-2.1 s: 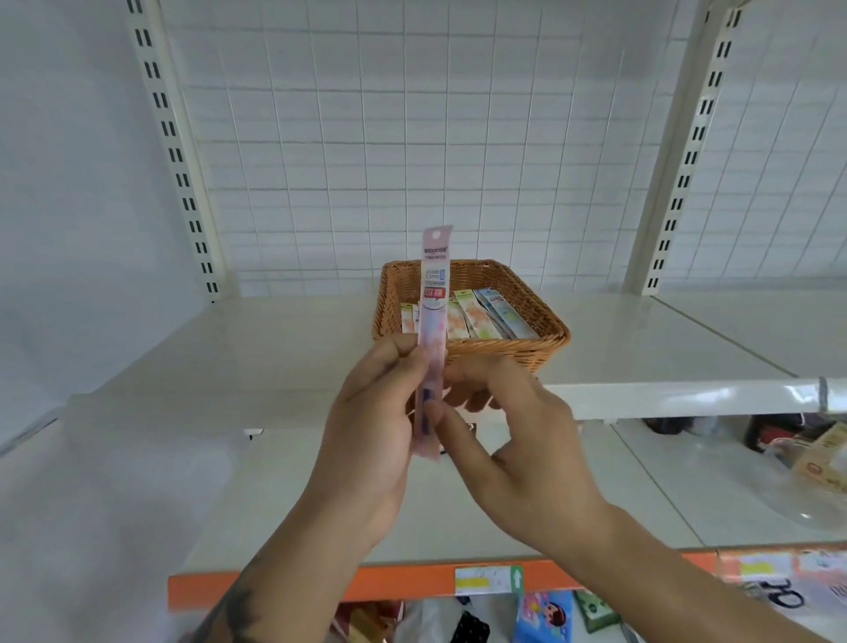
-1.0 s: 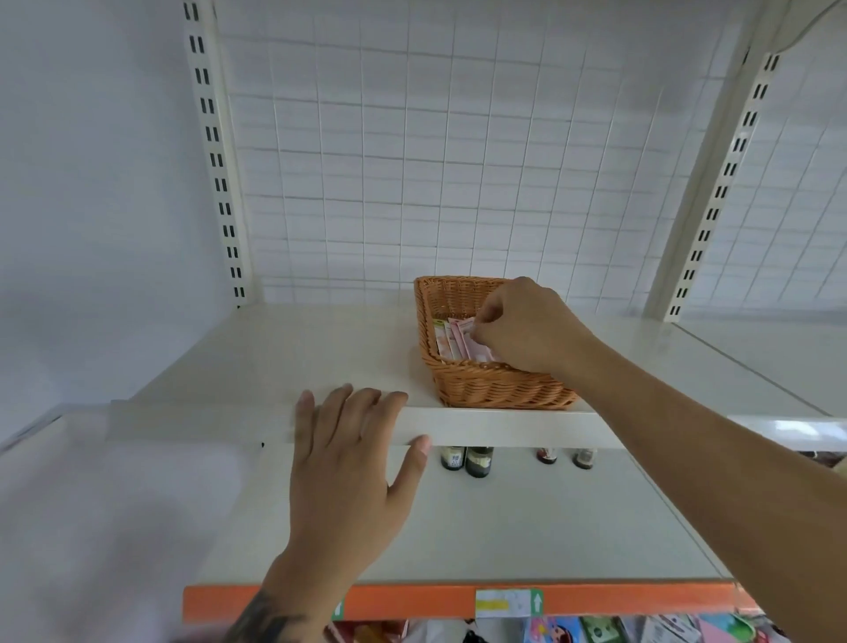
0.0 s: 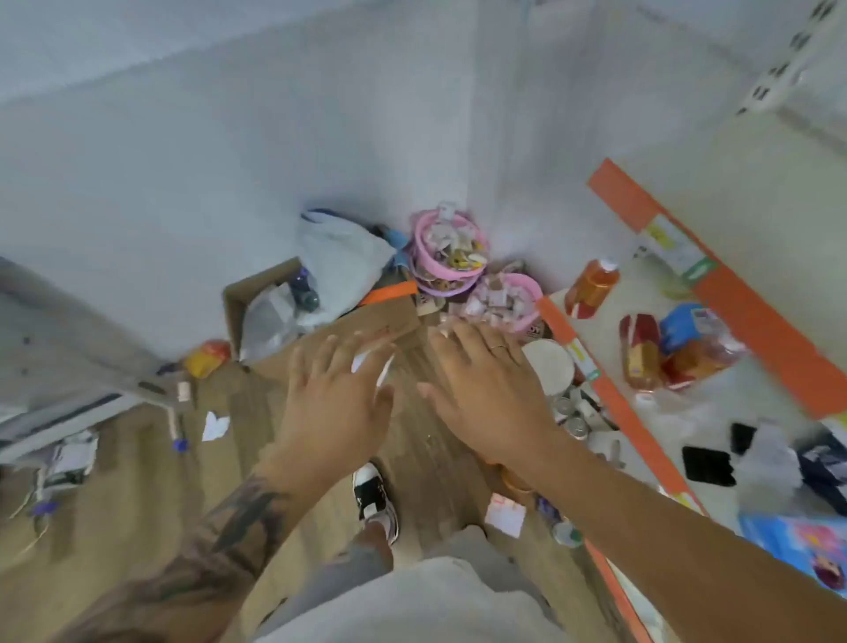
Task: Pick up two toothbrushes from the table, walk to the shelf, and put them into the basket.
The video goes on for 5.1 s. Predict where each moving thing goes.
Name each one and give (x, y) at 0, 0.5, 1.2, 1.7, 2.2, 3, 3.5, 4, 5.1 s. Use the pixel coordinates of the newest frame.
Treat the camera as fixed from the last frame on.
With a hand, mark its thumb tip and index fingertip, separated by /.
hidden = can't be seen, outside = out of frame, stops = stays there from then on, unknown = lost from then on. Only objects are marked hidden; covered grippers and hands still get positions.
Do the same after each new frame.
left hand: (386, 388)/(391, 350) (140, 508)/(131, 456) outside outside outside outside outside outside outside
right hand: (427, 382)/(439, 332) (170, 495)/(181, 434) outside outside outside outside outside outside outside

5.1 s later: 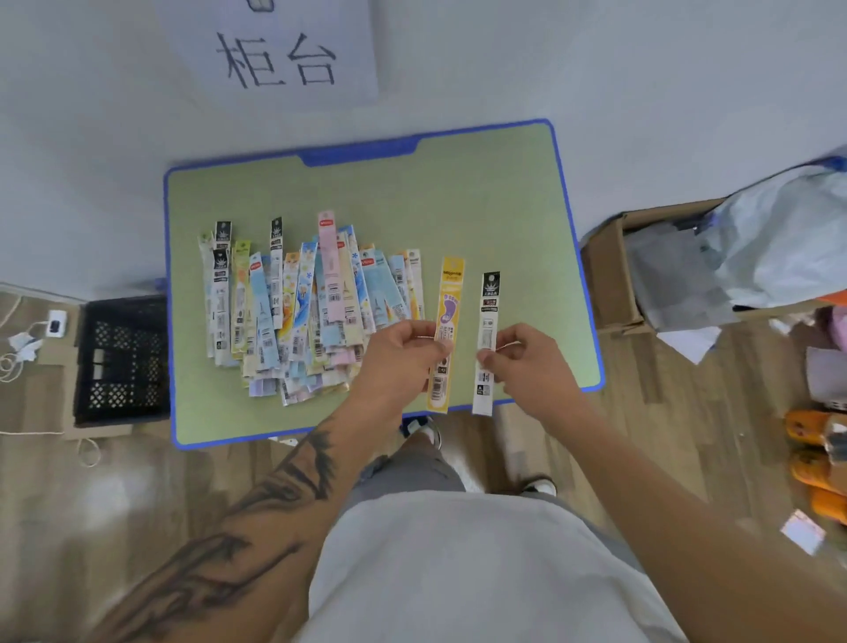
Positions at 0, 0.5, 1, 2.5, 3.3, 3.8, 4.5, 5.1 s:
yellow toothbrush pack with purple footprint: (446, 334) (740, 468) outside outside hidden hidden hidden hidden
black and white toothbrush pack: (487, 343) (797, 487) outside outside hidden hidden hidden hidden
left hand: (448, 342)/(447, 335) (753, 493)/(762, 482) outside outside unknown
right hand: (480, 351)/(490, 350) (826, 521)/(814, 518) outside outside unknown

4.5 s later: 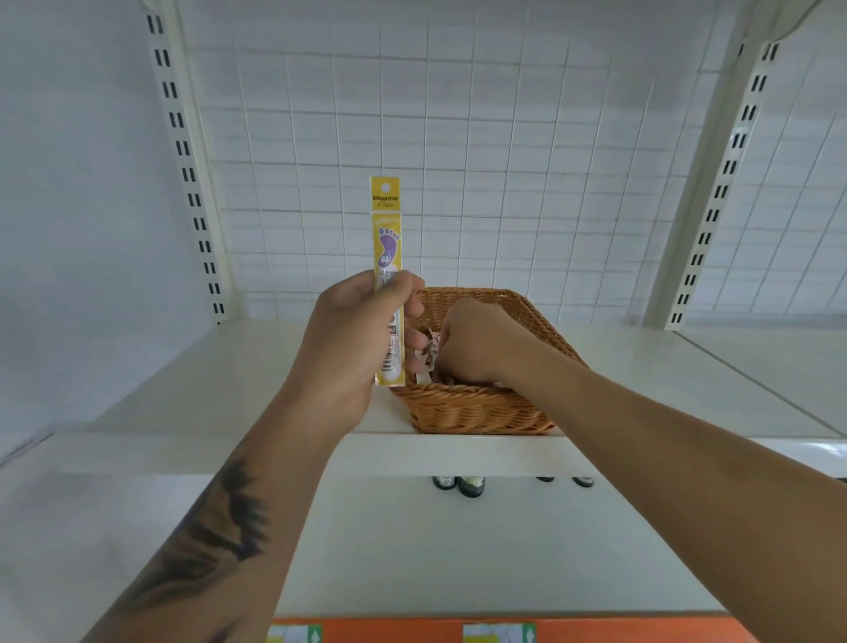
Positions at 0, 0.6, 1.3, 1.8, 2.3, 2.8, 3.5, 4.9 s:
yellow toothbrush pack with purple footprint: (388, 281) (416, 290) (434, 338) (419, 359) (422, 367) hidden hidden hidden
left hand: (407, 279)/(425, 290) (406, 260)/(442, 277) (360, 398)/(357, 393) (359, 434)/(352, 423) (373, 498)/(350, 437) outside unknown
right hand: (448, 352)/(452, 358) (442, 286)/(446, 286) (442, 346)/(439, 349) (417, 343)/(417, 350) (457, 490)/(468, 420) outside unknown

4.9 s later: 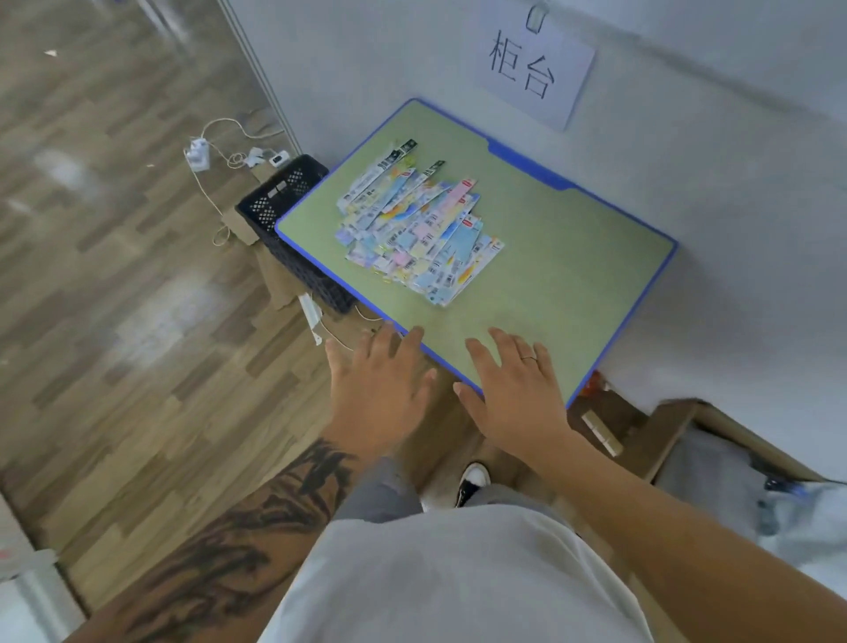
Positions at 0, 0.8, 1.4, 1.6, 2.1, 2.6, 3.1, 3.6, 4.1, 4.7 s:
pale teal toothbrush pack: (466, 255) (466, 255) (477, 267) (463, 246) (405, 233) (400, 245) (421, 279) (470, 612) outside outside
blue toothbrush pack with red logo: (454, 249) (454, 249) (454, 249) (454, 249) (454, 251) (453, 262) (457, 309) (486, 641) outside outside
left hand: (431, 371)/(414, 331) (426, 226)/(432, 200) (432, 235)/(439, 210) (448, 228)/(449, 219) (419, 217)/(422, 226) (413, 239)/(414, 244) (433, 267)/(437, 282) (496, 637)/outside outside outside
right hand: (462, 390)/(478, 349) (449, 254)/(470, 251) (472, 269)/(474, 278) (458, 247)/(460, 251) (443, 238)/(448, 250) (445, 262)/(446, 263) (449, 294)/(454, 300) outside outside outside

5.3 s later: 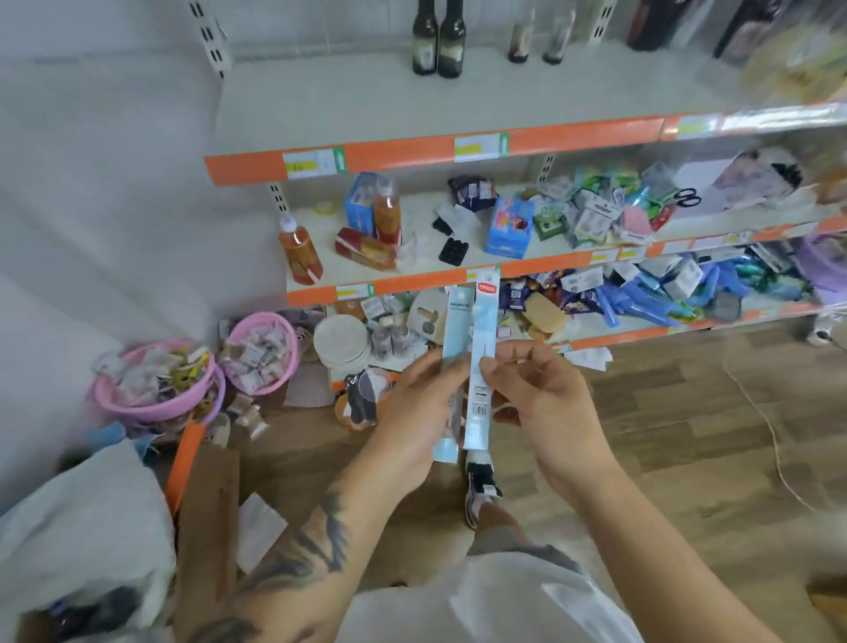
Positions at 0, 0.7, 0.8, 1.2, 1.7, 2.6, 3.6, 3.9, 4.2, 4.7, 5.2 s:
pale teal toothbrush pack: (453, 371) outside outside outside outside outside outside outside hidden hidden hidden
blue toothbrush pack with red logo: (482, 358) outside outside outside outside hidden hidden hidden hidden hidden hidden
left hand: (469, 357)/(480, 346) outside outside outside outside outside outside outside (378, 197)/(346, 195) (319, 578)/(272, 572) outside
right hand: (489, 361)/(488, 358) outside outside outside outside outside outside outside (410, 197)/(384, 164) (341, 537)/(283, 513) outside

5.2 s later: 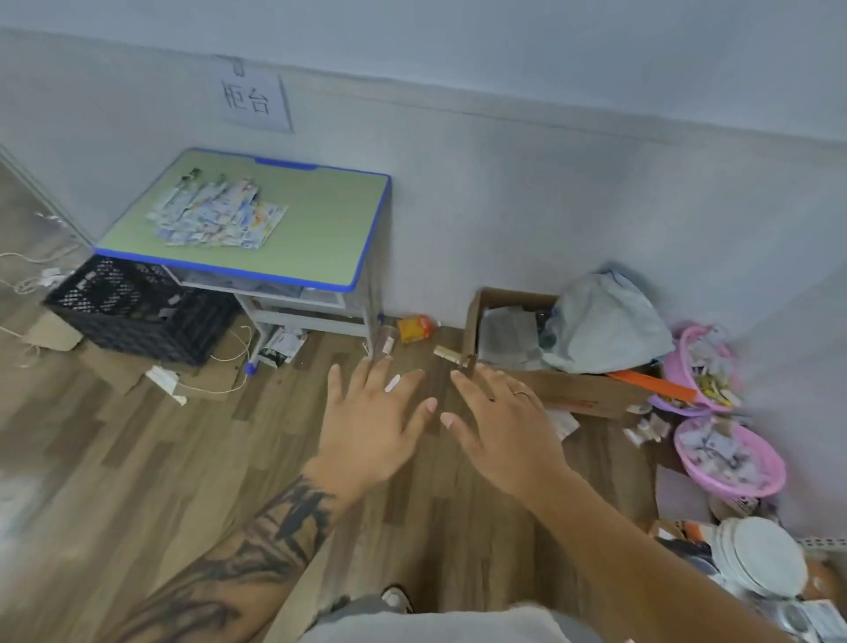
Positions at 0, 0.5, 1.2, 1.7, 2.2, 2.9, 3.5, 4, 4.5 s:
orange and white toothbrush pack: hidden hidden (253, 219) (253, 219) (256, 213) (220, 189) (204, 205) (217, 215) (255, 228)
light blue toothbrush pack with barcode: hidden hidden (270, 230) (270, 230) (270, 230) (270, 230) (268, 234) (263, 213) (297, 244)
left hand: (429, 398)/(420, 371) (254, 347)/(249, 328) (210, 239)/(206, 241) (213, 207)/(214, 201) (221, 205)/(228, 199) (223, 183)/(227, 194) (208, 201)/(208, 206) (223, 210)/(223, 216) (264, 226)/(263, 226)
right hand: (448, 410)/(456, 367) (288, 351)/(299, 319) (234, 253)/(244, 238) (238, 219)/(258, 214) (246, 221)/(263, 228) (210, 199)/(217, 203) (261, 231)/(270, 236) (254, 213)/(254, 213) (278, 243)/(290, 236)

